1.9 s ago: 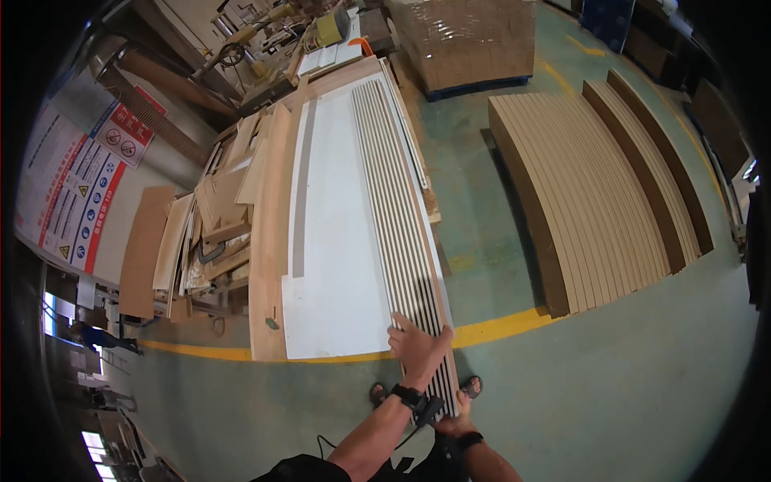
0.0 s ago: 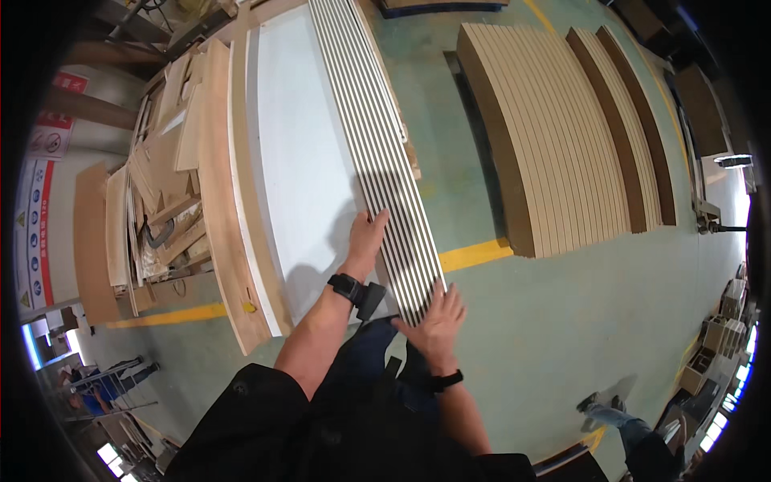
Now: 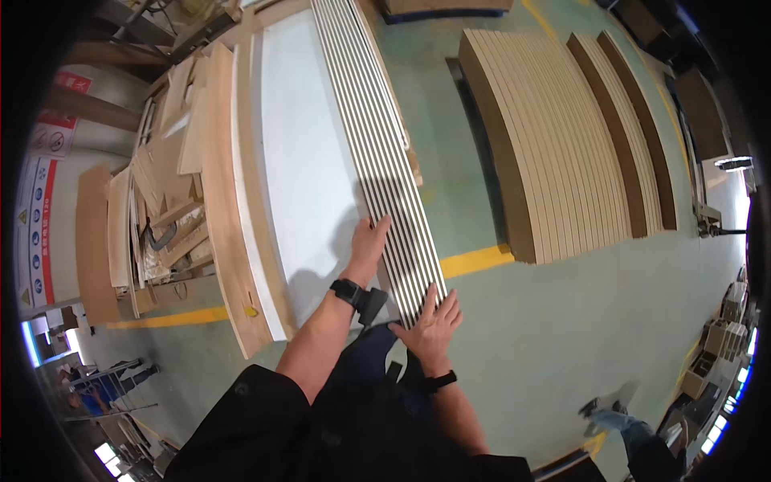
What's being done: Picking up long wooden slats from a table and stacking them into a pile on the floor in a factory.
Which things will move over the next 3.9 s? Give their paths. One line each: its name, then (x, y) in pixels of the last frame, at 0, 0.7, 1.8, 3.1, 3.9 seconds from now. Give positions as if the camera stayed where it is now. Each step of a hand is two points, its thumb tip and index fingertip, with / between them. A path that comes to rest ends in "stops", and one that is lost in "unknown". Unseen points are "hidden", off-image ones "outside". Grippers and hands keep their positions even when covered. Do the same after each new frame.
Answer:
bundle of long white-edged wooden slats: (382, 145) (385, 145) (653, 185) (623, 162) (622, 158)
left hand: (388, 218)/(387, 224) (371, 202)/(434, 184) (631, 205)/(635, 214) (624, 145)/(619, 148) (622, 145)/(614, 149)
right hand: (415, 319)/(452, 290) (458, 394)/(503, 349) (638, 342)/(639, 314) (644, 238)/(632, 237) (640, 250)/(629, 246)

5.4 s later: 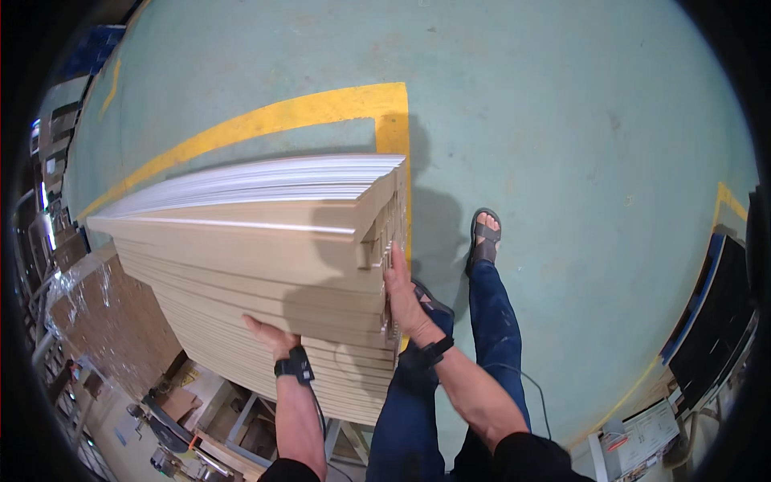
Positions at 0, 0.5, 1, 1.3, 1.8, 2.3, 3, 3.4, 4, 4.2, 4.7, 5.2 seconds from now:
bundle of long white-edged wooden slats: (235, 307) (180, 301) stops
bundle of long white-edged wooden slats: (211, 235) (211, 235) (147, 236) (141, 238) (158, 244) (169, 229) (155, 235) (151, 237) (127, 245) (120, 256) (154, 332) (223, 374)
left hand: (246, 315)/(259, 293) (237, 299)/(275, 256) (241, 243)/(281, 207) (241, 249)/(284, 211) (249, 256)/(279, 219) (262, 227)/(298, 200) (245, 208)/(287, 209) (242, 231)/(273, 211) (212, 246)/(245, 214) (148, 252)/(170, 221) (198, 348)/(208, 312) (266, 378)/(271, 357)
right hand: (397, 264)/(400, 247) (402, 216)/(403, 150) (318, 263)/(327, 186) (311, 263)/(319, 197) (321, 270)/(321, 192) (318, 249)/(307, 192) (302, 238)/(326, 195) (276, 252)/(311, 201) (250, 288)/(263, 216) (264, 312)/(271, 232) (413, 429)/(382, 323) (410, 427)/(392, 374)

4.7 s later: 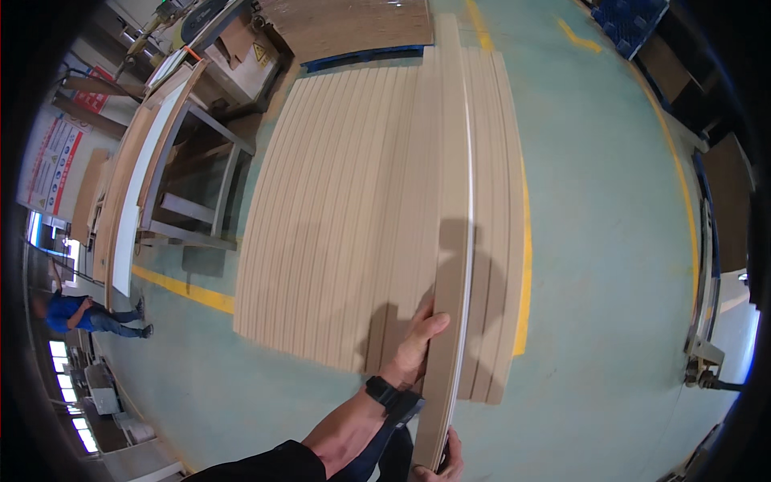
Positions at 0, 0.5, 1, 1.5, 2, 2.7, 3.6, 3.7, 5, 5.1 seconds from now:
bundle of long white-edged wooden slats: (453, 229) (359, 243) (391, 250) (394, 259) (402, 217) (409, 207) (389, 240) (388, 242) (392, 219) (392, 219)
left hand: (447, 311)/(457, 299) (352, 293)/(366, 290) (390, 266)/(403, 269) (396, 256)/(408, 266) (400, 224)/(399, 228) (400, 208)/(408, 220) (379, 308)/(390, 311) (379, 312)/(389, 314) (371, 315)/(381, 318) (357, 336)/(366, 341)
right hand: (423, 467)/(455, 428) (344, 430)/(373, 403) (366, 403)/(388, 394) (386, 405)/(403, 395) (403, 405)/(406, 395) (402, 400)/(402, 391) (475, 425)/(472, 408) (476, 421)/(472, 404) (448, 411)/(466, 395) (450, 416)/(471, 398)

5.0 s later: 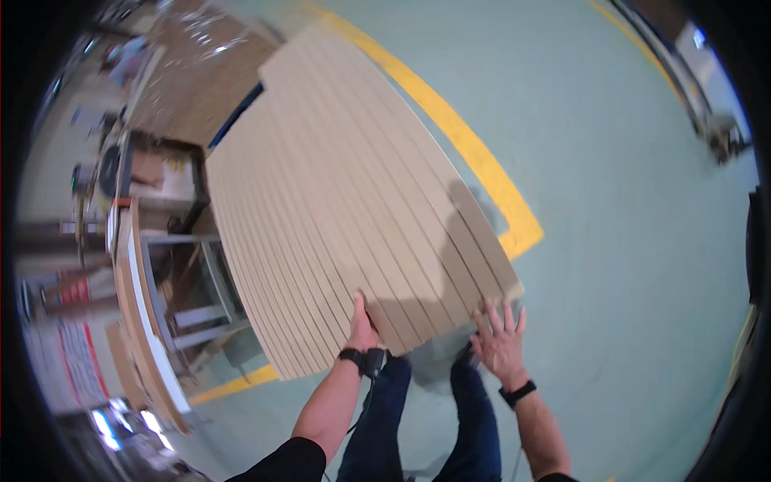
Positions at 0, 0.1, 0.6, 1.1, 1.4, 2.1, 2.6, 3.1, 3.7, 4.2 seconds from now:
bundle of long white-edged wooden slats: hidden hidden (152, 352) (152, 352) (152, 352) (152, 352) (128, 371) (105, 438) stops
left hand: (355, 293)/(374, 292) (359, 319)/(376, 320) (338, 463)/(347, 461) outside outside (186, 440)/(192, 435) (185, 418)/(191, 414) (133, 460)/(125, 450) (118, 464)/(109, 460) (114, 456)/(107, 454)
right hand: (479, 337)/(482, 310) (478, 340)/(484, 309) (511, 394)/(517, 388) (291, 418)/(299, 416) (264, 392)/(269, 393) (191, 420)/(195, 411) (191, 423)/(196, 415) (227, 438)/(235, 435) (216, 445)/(218, 441) (179, 411)/(181, 405)

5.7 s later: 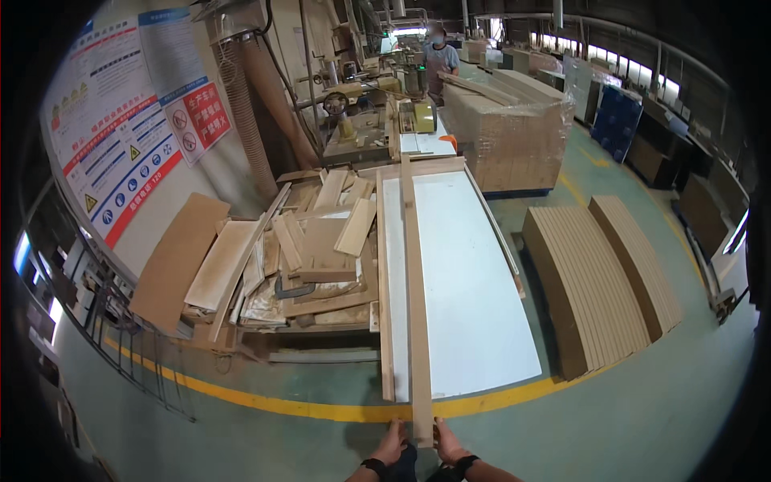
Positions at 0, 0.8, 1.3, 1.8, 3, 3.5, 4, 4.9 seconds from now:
left hand: (394, 418)/(406, 424) (406, 409)/(422, 410) (380, 414)/(403, 415) (390, 407)/(410, 409) (405, 400)/(421, 404) (403, 396)/(417, 398) (398, 395)/(423, 400) (403, 384)/(417, 385)
right hand: (438, 419)/(436, 417) (451, 410)/(435, 416) (455, 422)/(440, 429) (467, 419)/(455, 423) (432, 411)/(418, 413) (426, 404)/(422, 404) (445, 403)/(429, 405) (429, 396)/(437, 391)

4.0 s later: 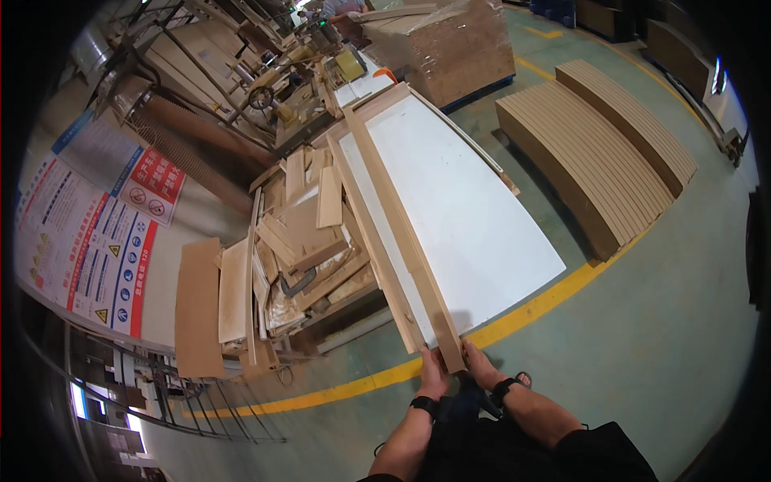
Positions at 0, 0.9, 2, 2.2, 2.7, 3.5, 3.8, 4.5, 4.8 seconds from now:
bundle of long white-edged wooden slats: (400, 225) (397, 227) (398, 225) (410, 211) (469, 197) (493, 201) (484, 180) (472, 168) (475, 172)
left hand: (426, 346)/(454, 341) (424, 335)/(441, 329) (409, 317)/(432, 317) (436, 325)/(451, 324) (536, 292)/(507, 292) (519, 248)/(511, 254) (520, 238)/(517, 244) (510, 220)/(508, 231) (510, 225)/(507, 237)
right hand: (471, 340)/(459, 346) (453, 338)/(465, 327) (439, 362)/(451, 330) (468, 356)/(471, 329) (561, 334)/(539, 331) (590, 314)/(561, 329) (590, 308)/(566, 306) (587, 285)/(564, 282) (587, 287)/(568, 282)

